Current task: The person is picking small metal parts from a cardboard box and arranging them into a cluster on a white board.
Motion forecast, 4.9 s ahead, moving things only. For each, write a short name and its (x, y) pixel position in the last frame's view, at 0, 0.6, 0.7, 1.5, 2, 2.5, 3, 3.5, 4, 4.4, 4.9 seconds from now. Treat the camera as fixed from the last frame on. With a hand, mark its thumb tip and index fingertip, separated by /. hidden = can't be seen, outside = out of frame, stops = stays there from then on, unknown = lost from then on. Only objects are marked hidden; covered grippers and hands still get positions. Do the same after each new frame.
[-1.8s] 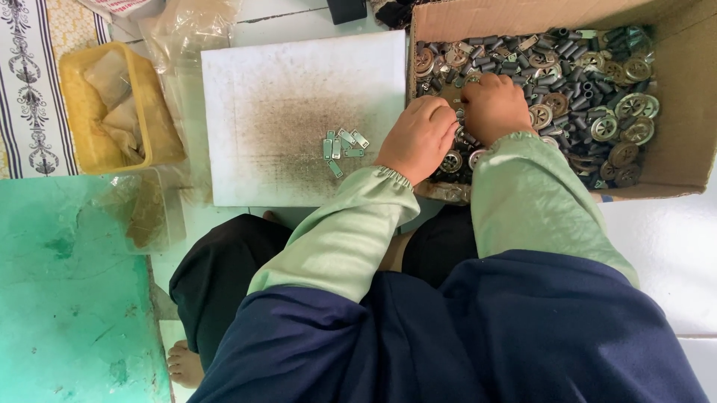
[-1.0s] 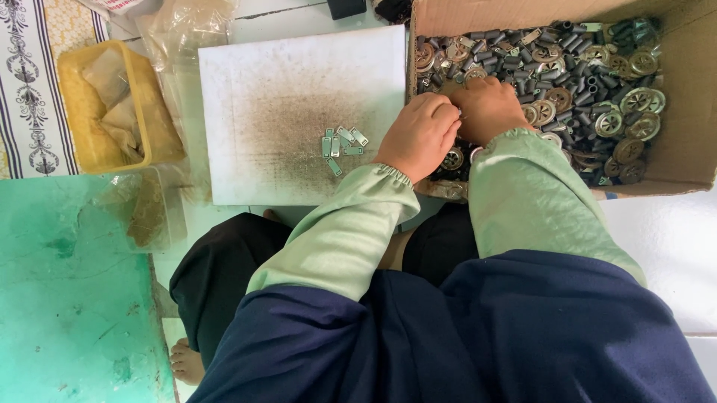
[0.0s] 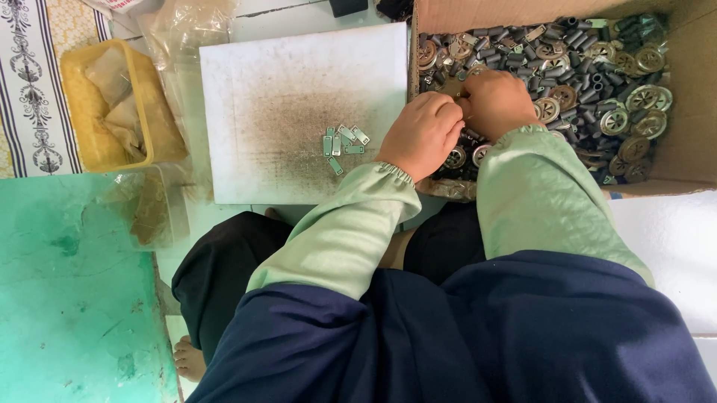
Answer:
left hand: (458, 119)/(453, 124) (459, 119)/(453, 126) (459, 119)/(453, 126) (461, 120)/(453, 126) (460, 120)/(453, 127) (461, 121)/(454, 126) (438, 130)/(449, 137) (460, 125)/(453, 126) (462, 120)/(454, 125) (454, 116)/(447, 113) (373, 230)/(371, 232)
right hand: (472, 101)/(478, 107) (495, 95)/(495, 86) (495, 94)/(495, 86) (484, 96)/(493, 87) (482, 95)/(492, 86) (483, 95)/(492, 88) (484, 103)/(490, 88) (472, 132)/(473, 122) (440, 112)/(447, 114) (480, 124)/(484, 127) (452, 116)/(459, 108)

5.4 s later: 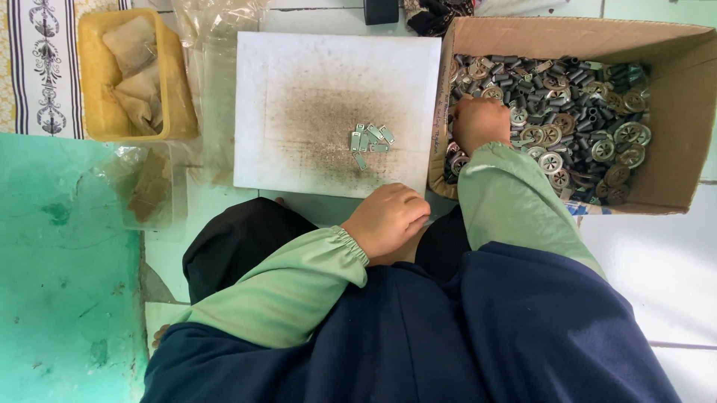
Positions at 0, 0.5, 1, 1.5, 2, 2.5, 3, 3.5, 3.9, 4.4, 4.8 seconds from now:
small flat metal plate: hidden (484, 100) (365, 161) stops
left hand: (427, 215)/(423, 214) (395, 212)/(395, 212) (356, 168)/(356, 164) (425, 180)/(424, 175) (445, 167)/(442, 166) (444, 164)/(441, 165) (443, 165)/(443, 162) (442, 166)/(443, 163) (442, 162)/(445, 168) stops
right hand: (460, 117)/(461, 117) (488, 110)/(488, 106) (376, 157)/(370, 149) (464, 119)/(462, 115) (448, 121)/(446, 115) (449, 130)/(451, 122) (454, 128)/(455, 115) (446, 123)/(447, 109) (487, 114)/(478, 88) (453, 117)/(461, 101) (458, 119)/(464, 114)

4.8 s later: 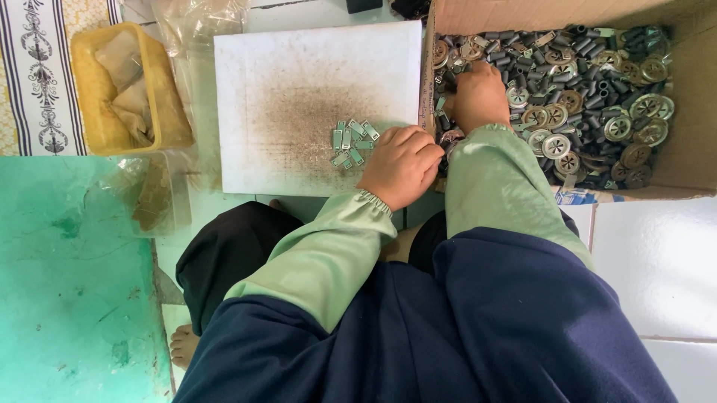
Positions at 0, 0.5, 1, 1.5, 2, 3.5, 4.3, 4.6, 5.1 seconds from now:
small flat metal plate: hidden hidden hidden hidden hidden (514, 53) (501, 33) (495, 32) (470, 49)
small flat metal plate: hidden hidden hidden hidden hidden (485, 116) hidden hidden (410, 132)
left hand: (435, 151)/(435, 160) (436, 153)/(436, 159) (435, 152)/(437, 159) (437, 151)/(438, 157) (437, 151)/(438, 157) (466, 124)/(473, 121) (449, 83)/(457, 76) (461, 83)/(468, 73) (389, 140)/(401, 137)
right hand: (459, 103)/(465, 97) (462, 101)/(464, 100) (457, 101)/(468, 91) (466, 91)/(472, 95) (459, 103)/(469, 96) (528, 71)/(515, 54) (525, 52)/(511, 35) (516, 55)/(503, 38) (486, 65)/(475, 48)

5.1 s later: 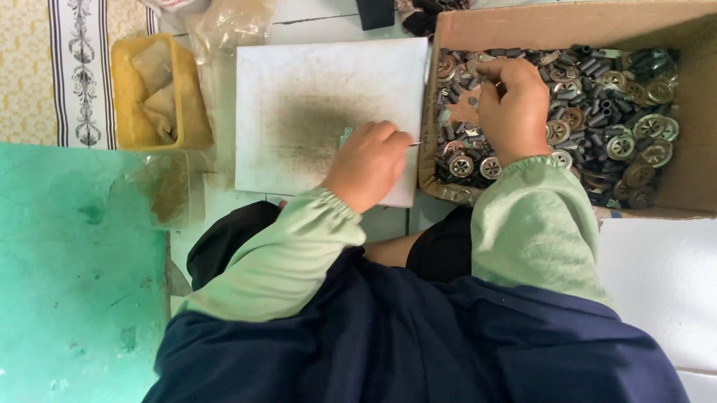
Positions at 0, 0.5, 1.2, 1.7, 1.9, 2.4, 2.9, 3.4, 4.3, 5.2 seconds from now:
small flat metal plate: (475, 68) (346, 143) hidden hidden hidden hidden hidden hidden hidden hidden
small flat metal plate: (416, 143) (341, 148) hidden hidden hidden hidden hidden hidden hidden hidden
left hand: (395, 150)/(407, 148) (332, 154)/(334, 147) (354, 163)/(360, 162) (358, 164)/(361, 163) (358, 162)/(361, 161) (358, 161)/(364, 159) (361, 161)/(365, 159) (361, 162)/(365, 161) (360, 167)/(366, 168) (360, 167)/(365, 168)
right hand: (490, 84)/(480, 68) (363, 147)/(350, 139) (507, 124)/(497, 115) (462, 150)/(457, 151) (478, 131)/(482, 120) (474, 121)/(500, 100) (458, 120)/(451, 108) (456, 131)/(450, 115) (469, 130)/(478, 130) (460, 130)/(474, 121)

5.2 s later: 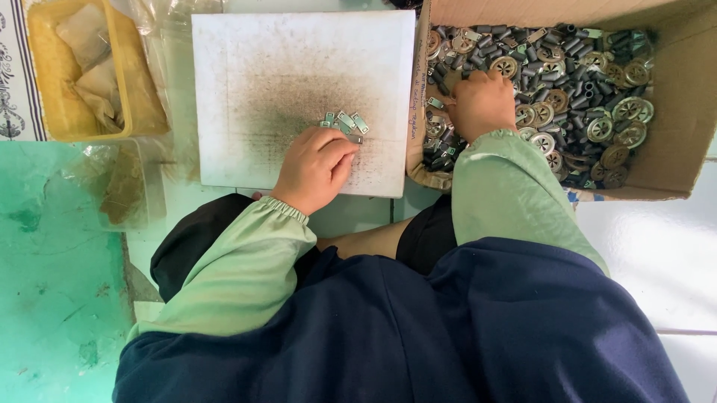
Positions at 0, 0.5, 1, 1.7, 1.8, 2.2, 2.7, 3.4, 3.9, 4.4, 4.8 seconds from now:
left hand: (348, 148)/(354, 149) (350, 149)/(357, 148) (352, 149)/(358, 149) (352, 150)/(357, 150) (352, 150)/(357, 149) (350, 150)/(357, 150) (352, 150)/(358, 149) (352, 148)/(357, 148) (357, 152)/(363, 151) (455, 105)/(458, 116) (443, 106)/(439, 101)
right hand: (446, 106)/(459, 96) (452, 102)/(453, 86) (453, 103)/(453, 93) (454, 100)/(449, 92) (455, 100)/(449, 93) (456, 97)/(451, 97) (455, 97)/(453, 97) (451, 97)/(448, 101) (455, 99)/(451, 97) (483, 86)/(480, 84) (483, 84)/(471, 71)

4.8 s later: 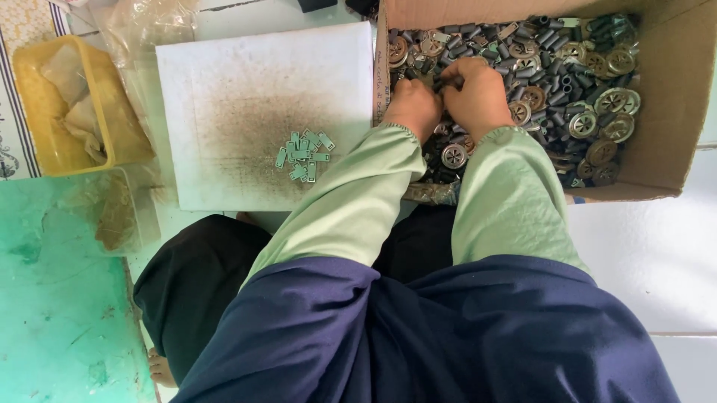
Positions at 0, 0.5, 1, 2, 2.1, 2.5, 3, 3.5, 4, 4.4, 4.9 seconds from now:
left hand: (424, 113)/(421, 108) (435, 116)/(437, 116) (264, 177)/(262, 172) (437, 182)/(429, 167) (434, 178)/(428, 167) (427, 180)/(428, 171) (420, 168)/(421, 172) (464, 113)/(479, 105) (448, 79)/(462, 84) (462, 70)/(470, 72) (449, 80)/(456, 89)
right hand: (457, 91)/(443, 79) (460, 81)/(451, 68) (381, 125)/(371, 113) (522, 84)/(570, 64) (513, 84)/(563, 65) (408, 109)/(411, 88) (526, 73)/(523, 67) (496, 79)/(510, 66) (505, 77)/(511, 78) (503, 73)/(512, 70) (509, 65)/(514, 71)

